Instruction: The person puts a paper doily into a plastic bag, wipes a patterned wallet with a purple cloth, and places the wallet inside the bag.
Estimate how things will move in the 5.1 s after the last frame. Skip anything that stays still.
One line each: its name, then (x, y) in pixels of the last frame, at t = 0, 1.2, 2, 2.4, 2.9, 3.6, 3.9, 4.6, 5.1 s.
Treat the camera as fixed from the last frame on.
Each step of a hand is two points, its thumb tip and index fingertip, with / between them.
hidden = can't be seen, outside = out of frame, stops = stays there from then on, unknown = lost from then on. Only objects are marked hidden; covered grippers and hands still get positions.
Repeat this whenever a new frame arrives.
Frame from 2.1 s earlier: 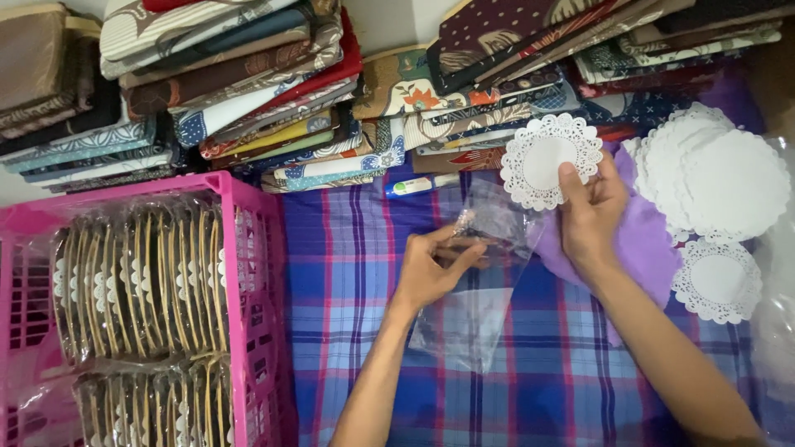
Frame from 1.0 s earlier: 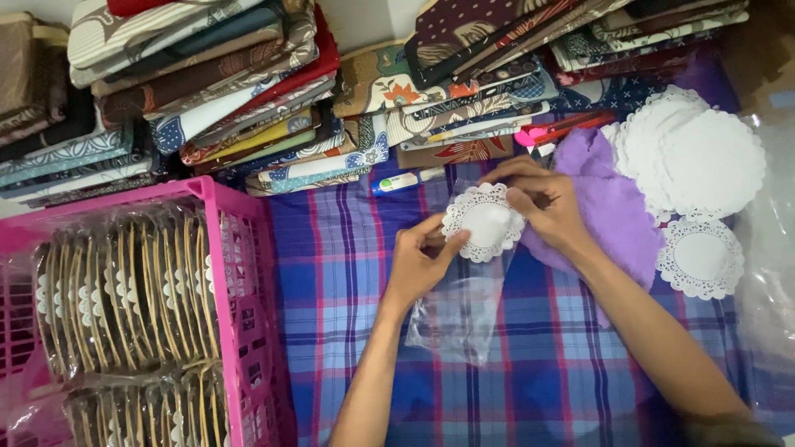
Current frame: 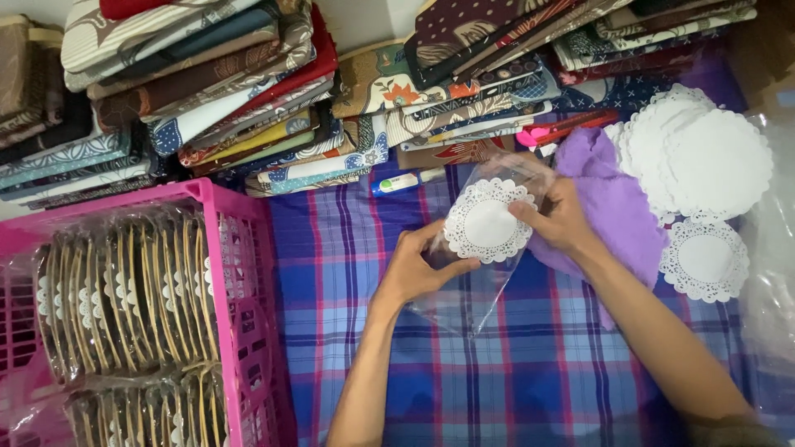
white paper doily: (491, 221) (473, 239) (473, 249) (474, 257) (465, 280) (445, 299) stops
clear plastic bag: (478, 246) (472, 243) (473, 255) (471, 253) (468, 287) (444, 324) stops
maroon dotted wallet: (478, 22) (478, 22) (478, 22) (478, 22) (478, 22) outside (449, 203) (431, 198) (431, 171)
purple cloth: (610, 211) (610, 211) (610, 211) (610, 211) (610, 211) (610, 211) (610, 211) (578, 196) (416, 220)
left hand: (478, 267)/(471, 231) (477, 261)/(467, 218) (477, 264)/(466, 211) (459, 236)/(452, 207) (459, 237)/(435, 183) (350, 214)/(394, 181) (394, 250)/(425, 193) (373, 215)/(420, 192) (380, 220)/(413, 211)
right hand: (500, 204)/(503, 204) (492, 226)/(504, 207) (494, 223)/(498, 218) (494, 204)/(511, 135) (477, 184)/(477, 146) (502, 23)/(516, 3) (482, 222)/(492, 179) (578, 215)/(567, 167) (422, 253)/(391, 240)

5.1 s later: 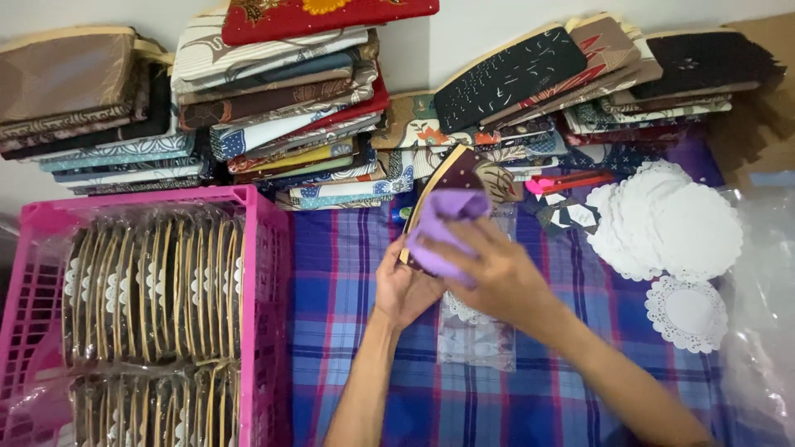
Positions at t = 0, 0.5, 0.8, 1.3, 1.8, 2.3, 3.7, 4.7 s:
maroon dotted wallet: (457, 192) (460, 237) (470, 213) (436, 210) (443, 217) (438, 205) (481, 239) (473, 253)
purple cloth: (447, 230) (516, 207) (450, 240) (480, 213) (485, 222) (473, 262) (565, 206) (530, 247)
left hand: (401, 234)/(433, 228) (413, 227)/(461, 227) (397, 231)/(448, 223) (402, 230)/(418, 221) (434, 250)/(423, 214) (437, 234)/(414, 216) (461, 269)/(456, 227) (453, 248)/(447, 217)
right hand: (444, 263)/(421, 246) (509, 233)/(505, 163) (455, 275)/(428, 244) (509, 233)/(475, 226) (484, 259)/(461, 230) (463, 261)/(441, 242) (559, 192)/(566, 143) (512, 294)/(509, 207)

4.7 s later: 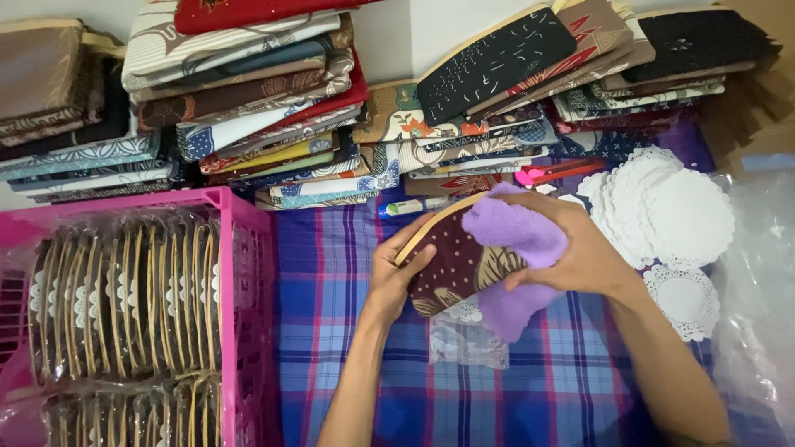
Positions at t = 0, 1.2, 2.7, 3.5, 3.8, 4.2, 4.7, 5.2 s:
maroon dotted wallet: (457, 257) (428, 249) (411, 228) (448, 262) (443, 265) (431, 258) (408, 242) (441, 267)
purple cloth: (515, 248) (528, 221) (472, 242) (508, 224) (481, 245) (487, 245) (464, 312) (486, 248)
left hand: (438, 250)/(431, 216) (419, 268)/(400, 204) (419, 244)/(406, 218) (418, 238)/(425, 218) (414, 234)/(423, 218) (400, 231)/(411, 222) (380, 225)/(394, 217) (420, 236)/(420, 218)
right hand: (499, 296)/(493, 205) (502, 242)/(528, 177) (445, 280)/(451, 211) (517, 234)/(508, 171) (465, 259)/(450, 226) (474, 251)/(464, 211) (457, 329)/(429, 309) (463, 254)/(456, 229)

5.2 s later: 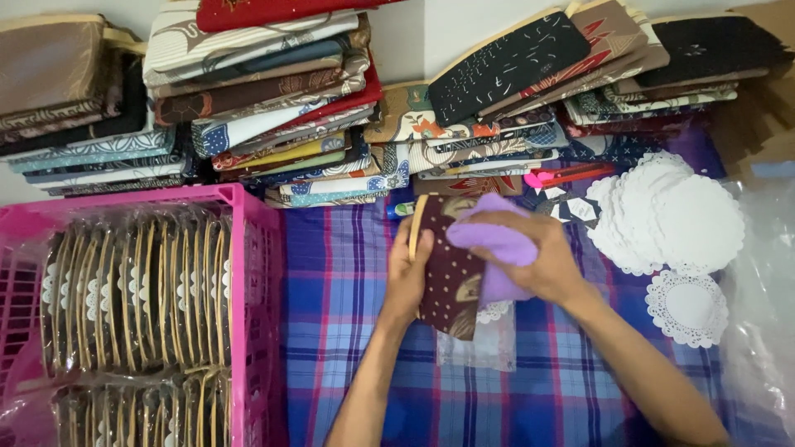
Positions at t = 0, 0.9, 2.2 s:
maroon dotted wallet: (450, 264) (469, 272) (454, 276)
purple cloth: (497, 246) (516, 198) (473, 227)
left hand: (430, 233)/(430, 215) (437, 249)/(461, 241) (424, 231)/(441, 261)
right hand: (474, 251)/(467, 226) (517, 228)/(513, 188) (467, 265)/(439, 247)

